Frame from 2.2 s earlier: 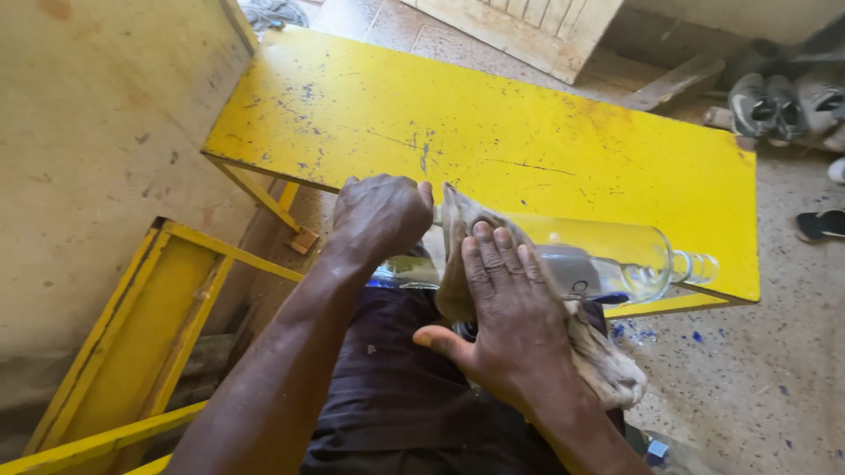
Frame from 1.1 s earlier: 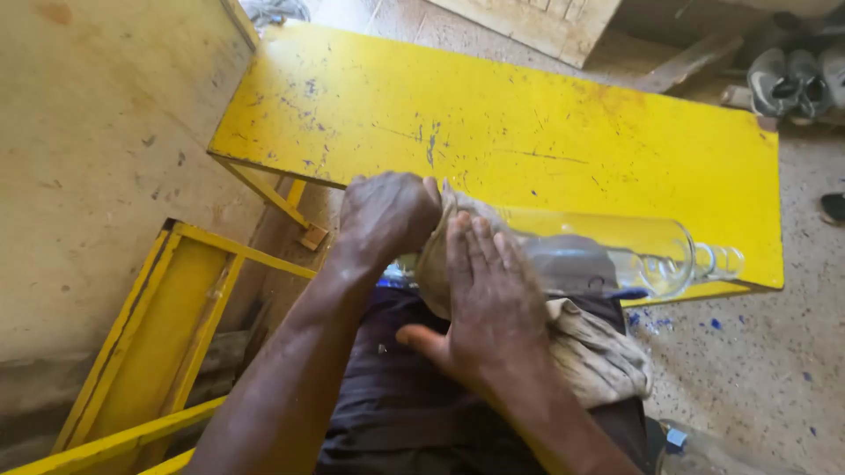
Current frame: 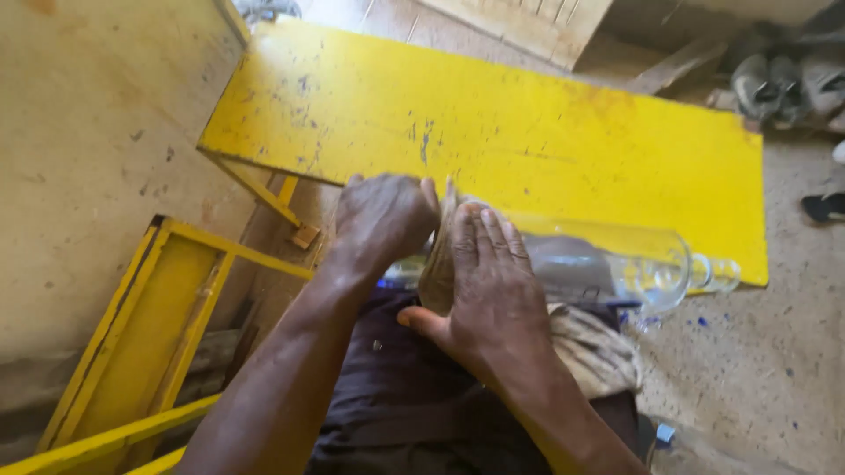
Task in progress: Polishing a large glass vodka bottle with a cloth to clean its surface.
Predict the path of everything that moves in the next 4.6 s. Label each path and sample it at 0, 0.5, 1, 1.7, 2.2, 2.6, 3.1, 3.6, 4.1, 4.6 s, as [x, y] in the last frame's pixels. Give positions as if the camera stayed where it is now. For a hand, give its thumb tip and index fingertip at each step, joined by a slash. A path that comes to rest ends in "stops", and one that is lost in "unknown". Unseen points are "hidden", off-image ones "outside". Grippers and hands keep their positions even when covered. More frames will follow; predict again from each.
stained beige cloth: [557, 330] [556, 332] [564, 334] [567, 335] [568, 340] [577, 342] [543, 345] [539, 344] [533, 340] [532, 343]
right hand: [403, 323]/[457, 210] [397, 297]/[455, 196] [401, 271]/[464, 189] [412, 304]/[490, 218] [449, 262]/[470, 219] [439, 219]/[452, 184] [567, 256]/[555, 221] [556, 271]/[551, 233] [556, 269]/[541, 230] [550, 268]/[530, 236]

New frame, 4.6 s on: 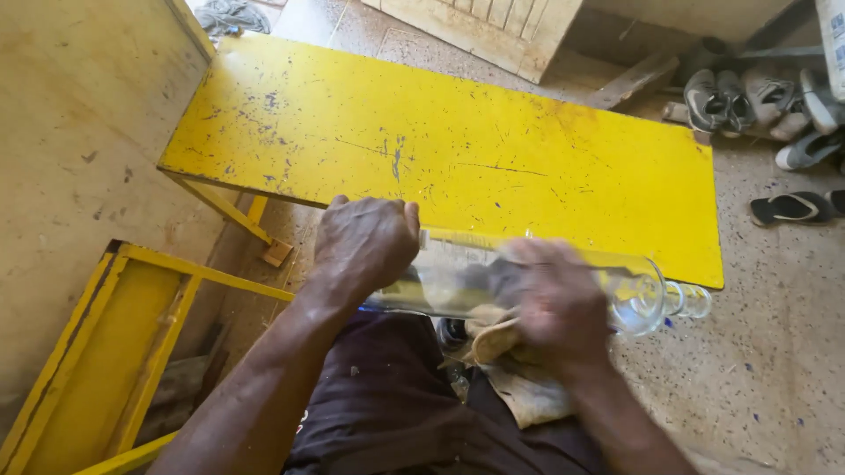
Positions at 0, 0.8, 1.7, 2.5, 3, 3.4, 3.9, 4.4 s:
stained beige cloth: [512, 356] [512, 356] [554, 349] [519, 350] [519, 354] [513, 361] [569, 360] [548, 358]
left hand: [416, 212]/[407, 255] [410, 218]/[395, 254] [391, 220]/[387, 243] [382, 216]/[384, 243] [389, 215]/[386, 245] [389, 219]/[384, 244] [391, 215]/[386, 244] [386, 218]/[375, 251]
right hand: [527, 280]/[507, 249] [517, 268]/[498, 239] [449, 271]/[421, 245] [546, 271]/[524, 256] [536, 275]/[512, 255] [487, 279]/[467, 272] [463, 281]/[444, 285] [408, 299]/[388, 292]

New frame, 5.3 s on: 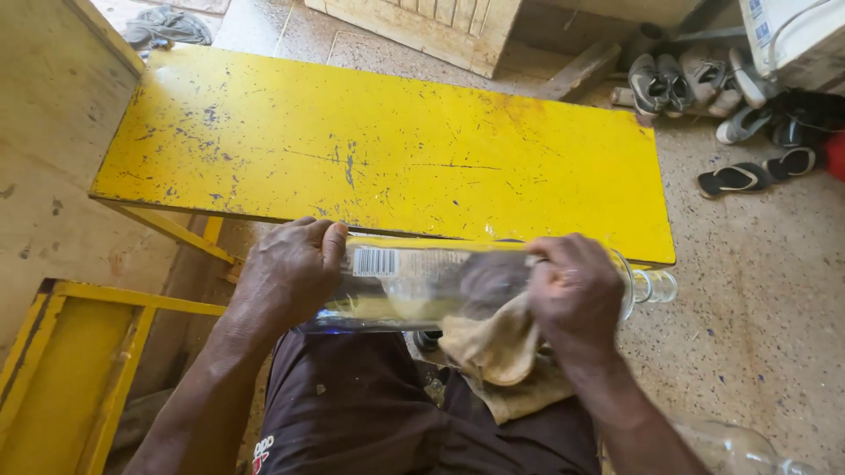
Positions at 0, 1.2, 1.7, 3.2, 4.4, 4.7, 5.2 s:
large clear glass vodka bottle: [473, 284] [471, 284] [482, 284] [486, 273] [466, 284] stops
stained beige cloth: [504, 351] [475, 354] [511, 341] [500, 345] [521, 351] [515, 357] [509, 351]
left hand: [341, 220]/[343, 241] [296, 216]/[330, 226] [313, 215]/[342, 224] [300, 193]/[330, 196] [316, 220]/[318, 202] [312, 216]/[323, 203] [304, 215]/[319, 199]
right hand: [537, 268]/[514, 257] [464, 264]/[441, 251] [371, 277]/[357, 247] [360, 256]/[368, 221] [561, 252]/[578, 227] [365, 302]/[422, 242] [558, 274]/[552, 242]

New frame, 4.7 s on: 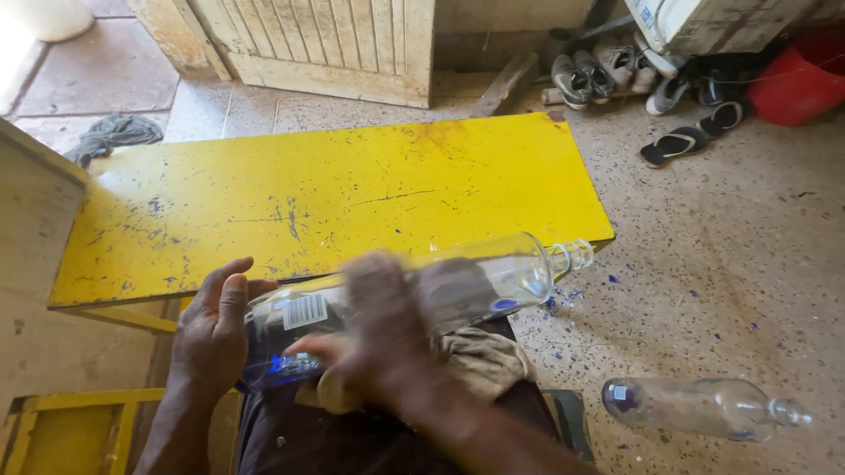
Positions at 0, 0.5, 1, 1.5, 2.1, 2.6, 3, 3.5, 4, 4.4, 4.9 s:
large clear glass vodka bottle: [409, 303] [404, 303] [415, 304] [401, 308] [404, 286] [407, 283] [408, 281] stops
stained beige cloth: [456, 362] [458, 357] [478, 361] [450, 370] [454, 359] [456, 358] [455, 358] [451, 353] stops
left hand: [237, 276]/[252, 261] [226, 277]/[245, 259] [224, 304]/[239, 275] [264, 309]/[259, 287] [357, 292]/[344, 266] [413, 283]/[364, 248] [415, 283]/[360, 238] [387, 303]/[341, 251] [417, 316]/[352, 233] [419, 307]/[366, 220] [421, 311]/[370, 236]
right hand: [302, 344]/[348, 275] [486, 274]/[473, 247] [537, 298]/[540, 276] [414, 269]/[418, 260] [401, 234]/[415, 253] [399, 224]/[408, 240] [403, 221]/[414, 235] [398, 223]/[414, 227] [394, 216]/[412, 225] stops

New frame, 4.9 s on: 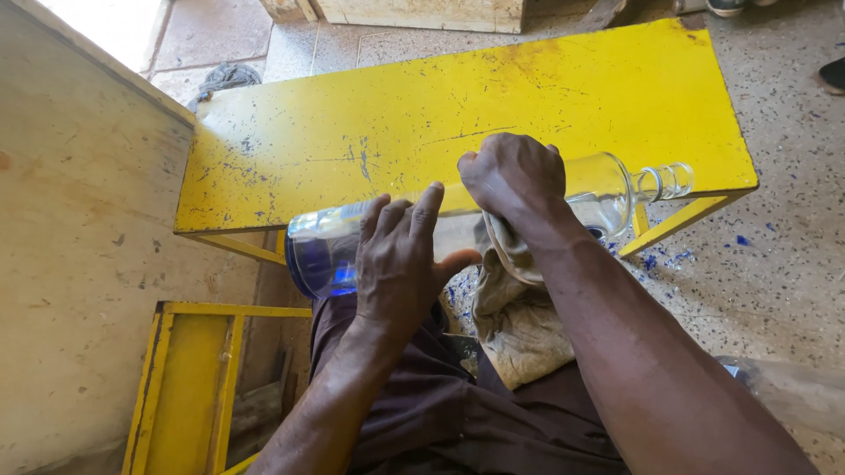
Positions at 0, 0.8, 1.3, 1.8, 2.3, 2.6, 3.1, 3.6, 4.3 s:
large clear glass vodka bottle: [475, 224] [479, 225] [475, 229] [475, 233] [467, 230] [462, 238] [471, 240] [459, 239] [467, 242]
left hand: [485, 263]/[431, 177] [490, 260]/[431, 160] [478, 264]/[425, 167] [448, 284]/[399, 199] [445, 284]/[396, 206] stops
right hand: [466, 152]/[485, 168] [468, 151]/[487, 165] [470, 155]/[483, 167] [460, 224]/[453, 222] [418, 191]/[432, 201] [428, 219]/[420, 191] [418, 219]/[425, 181] [404, 198]/[417, 178] [406, 221]/[414, 176]

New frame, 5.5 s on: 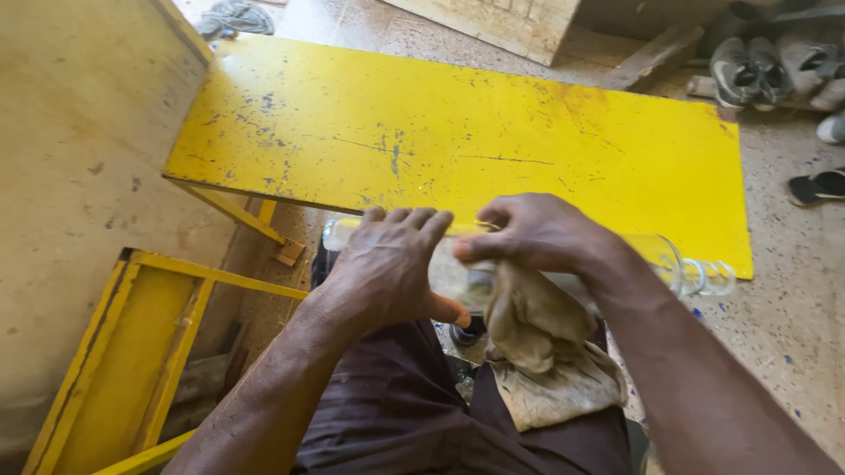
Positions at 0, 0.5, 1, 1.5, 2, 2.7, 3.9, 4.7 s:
stained beige cloth: [544, 343] [543, 335] [542, 336] [538, 348] [537, 358] [524, 344] [530, 349] [530, 354]
left hand: [465, 321]/[443, 216] [429, 328]/[392, 208] [433, 328]/[399, 219] [432, 328]/[398, 223] [433, 330]/[399, 223] [431, 334]/[395, 223] [434, 318]/[393, 224] [437, 305]/[397, 220]
right hand: [452, 250]/[478, 219] [455, 247]/[476, 232] [456, 250]/[485, 223] [480, 256]/[494, 226] [441, 293]/[461, 220] [451, 238]/[472, 234] [458, 234]/[480, 187] [461, 269]/[493, 196]

